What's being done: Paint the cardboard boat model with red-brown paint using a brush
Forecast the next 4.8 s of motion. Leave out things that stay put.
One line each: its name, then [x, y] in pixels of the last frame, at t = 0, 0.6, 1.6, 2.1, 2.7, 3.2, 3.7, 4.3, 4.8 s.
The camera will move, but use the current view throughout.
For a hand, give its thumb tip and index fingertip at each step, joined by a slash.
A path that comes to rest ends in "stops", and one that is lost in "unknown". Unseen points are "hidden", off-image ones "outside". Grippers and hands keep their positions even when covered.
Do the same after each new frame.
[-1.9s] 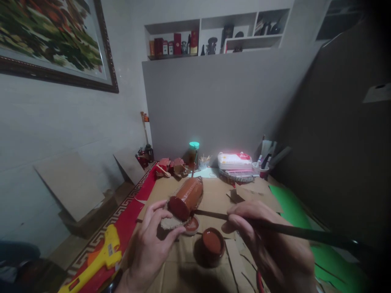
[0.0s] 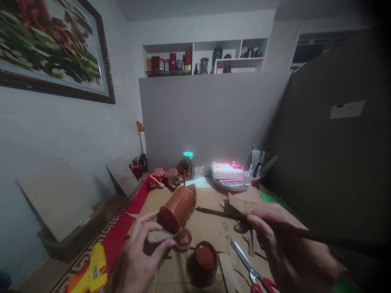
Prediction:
long dark paintbrush: [275, 227] [267, 237] [247, 241] [245, 244] [243, 247] [258, 251] [264, 227] [293, 212] [317, 200]
left hand: [167, 236]/[159, 230] [167, 237]/[159, 232] [157, 221]/[154, 231] [157, 221]/[155, 229] [166, 237]/[158, 233] [169, 238]/[161, 233] [171, 243]/[164, 236] [169, 238]/[161, 233] [164, 238]/[158, 231]
right hand: [252, 216]/[248, 228] [234, 228]/[231, 237] [239, 238]/[232, 237] unknown

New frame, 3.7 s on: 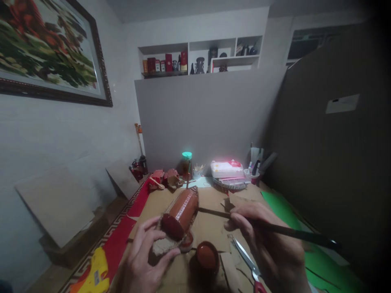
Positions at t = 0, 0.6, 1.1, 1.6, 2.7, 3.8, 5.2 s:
cardboard boat model: [180, 216] [176, 213] [180, 213] [168, 209] [162, 211] [176, 208] [178, 202]
long dark paintbrush: [263, 225] [291, 210] [314, 196] [278, 207] [188, 237] [200, 239] [201, 230]
left hand: [172, 245]/[164, 238] [170, 240]/[161, 235] [164, 240]/[158, 233] [161, 234]/[153, 228] [150, 242]/[157, 228] [159, 227]/[159, 230] [162, 225]/[163, 235]

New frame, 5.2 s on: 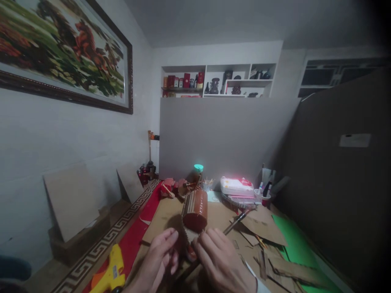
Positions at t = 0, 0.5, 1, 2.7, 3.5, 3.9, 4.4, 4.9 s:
cardboard boat model: [195, 212] [187, 211] [190, 208] [195, 221] [199, 223] stops
long dark paintbrush: [217, 240] [211, 242] [210, 240] [316, 245] [281, 222] [281, 225] [279, 224] [275, 224]
right hand: [200, 253]/[194, 252] [189, 259]/[186, 257] [192, 250]/[188, 251] [322, 237]/[298, 237] [264, 210]/[266, 222] [263, 213]/[262, 227] [262, 212]/[261, 224] [261, 214]/[258, 223]

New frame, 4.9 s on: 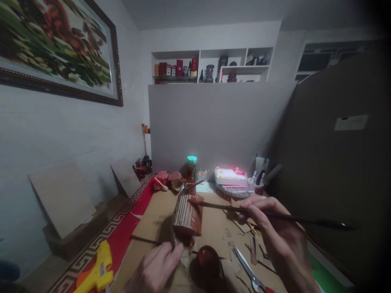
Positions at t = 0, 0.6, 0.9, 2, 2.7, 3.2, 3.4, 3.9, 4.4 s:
long dark paintbrush: [266, 214] [284, 218] [263, 222] [248, 216] [281, 205] [266, 219] [264, 217] [270, 223] [281, 239]
left hand: [171, 266]/[185, 245] [165, 259]/[181, 243] [167, 258]/[182, 241] [166, 258]/[183, 242] [164, 260]/[182, 242] [166, 261]/[183, 246] [168, 263]/[184, 248] stops
right hand: [252, 205]/[247, 214] [271, 209]/[273, 225] [249, 212]/[256, 231] [230, 212]/[241, 229] [275, 191]/[279, 205] [253, 208]/[251, 220] [248, 208]/[247, 220] [253, 216]/[252, 228] [251, 227]/[251, 234]

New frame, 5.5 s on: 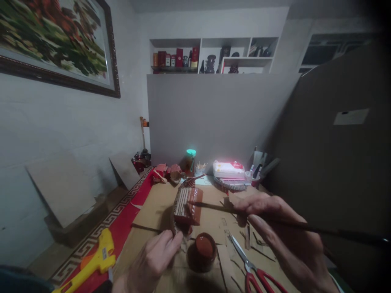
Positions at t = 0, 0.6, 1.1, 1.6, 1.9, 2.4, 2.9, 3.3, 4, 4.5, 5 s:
cardboard boat model: [188, 208] [191, 209] [191, 210] [189, 208] [184, 204] [174, 198] [175, 196] [172, 197] [174, 200] [173, 201] [168, 201]
long dark paintbrush: [280, 222] [274, 207] [272, 205] [284, 203] [298, 204] [257, 207] [260, 209] [268, 216] [286, 237] [287, 237] [284, 237]
left hand: [170, 249]/[184, 236] [171, 253]/[184, 237] [171, 251]/[186, 238] [168, 249]/[184, 232] [162, 242]/[181, 227] [165, 224]/[173, 217] [161, 214]/[164, 213] [153, 213]/[156, 211] [158, 213]/[154, 210] [157, 212]/[156, 214] [155, 208]/[153, 210]
right hand: [249, 214]/[248, 217] [250, 202]/[245, 202] [248, 201]/[245, 204] [265, 196]/[262, 201] [282, 194]/[282, 206] [244, 202]/[247, 217] [243, 203]/[248, 221] [251, 210]/[253, 224] [270, 228]/[271, 242] [268, 228]/[268, 239] [265, 228]/[265, 239]

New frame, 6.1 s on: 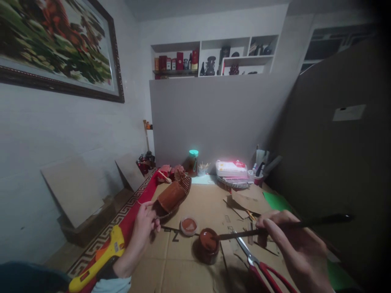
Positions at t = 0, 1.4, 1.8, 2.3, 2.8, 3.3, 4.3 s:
cardboard boat model: [171, 199] [176, 201] [176, 203] stops
long dark paintbrush: [280, 228] [260, 229] [261, 227] [257, 225] [253, 223] [259, 223] [261, 221]
right hand: [266, 220]/[265, 232] [246, 223]/[250, 237] [249, 221]/[254, 233] [245, 218]/[250, 233] [245, 213]/[249, 227] [250, 213]/[252, 226] [260, 210]/[261, 223]

